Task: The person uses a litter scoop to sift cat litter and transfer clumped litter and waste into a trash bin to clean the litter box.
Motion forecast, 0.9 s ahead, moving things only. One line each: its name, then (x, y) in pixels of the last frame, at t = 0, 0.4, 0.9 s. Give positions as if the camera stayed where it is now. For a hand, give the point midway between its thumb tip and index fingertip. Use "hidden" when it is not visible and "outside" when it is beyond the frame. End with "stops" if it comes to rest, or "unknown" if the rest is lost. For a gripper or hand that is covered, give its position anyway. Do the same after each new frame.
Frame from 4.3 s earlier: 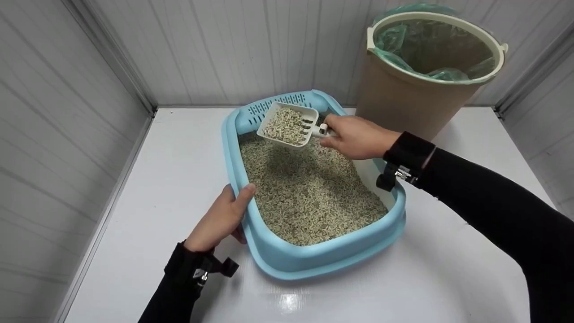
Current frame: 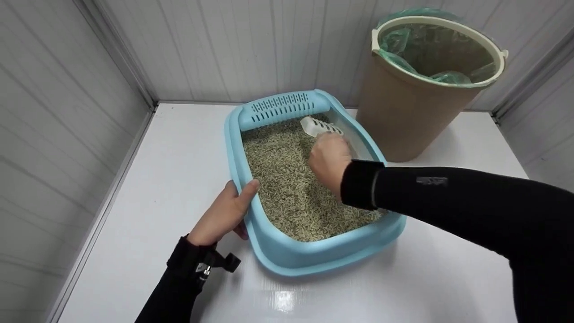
gray slotted litter scoop: hidden (323, 129) (311, 127)

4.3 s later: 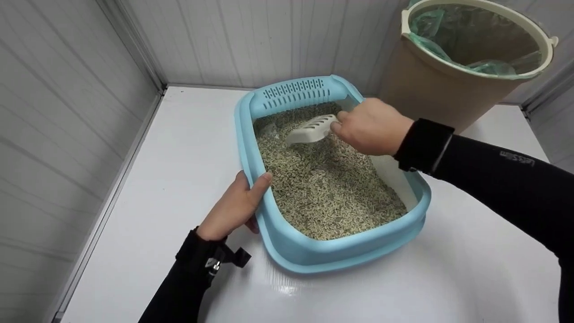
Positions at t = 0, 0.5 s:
gray slotted litter scoop: (315, 129) (306, 118)
right hand: (343, 130) (327, 124)

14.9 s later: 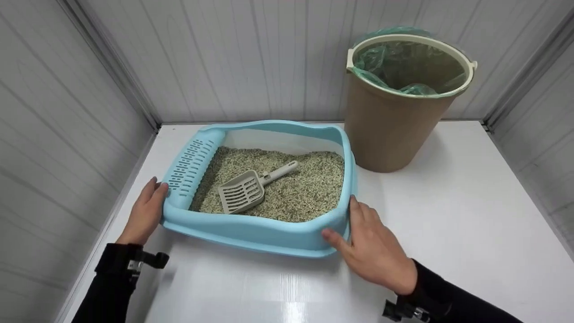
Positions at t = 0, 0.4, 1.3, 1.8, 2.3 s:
light blue litter box: (261, 187) (256, 176) (261, 181) (259, 186) hidden
right hand: (335, 207) (336, 181) (334, 182) (320, 183) unknown

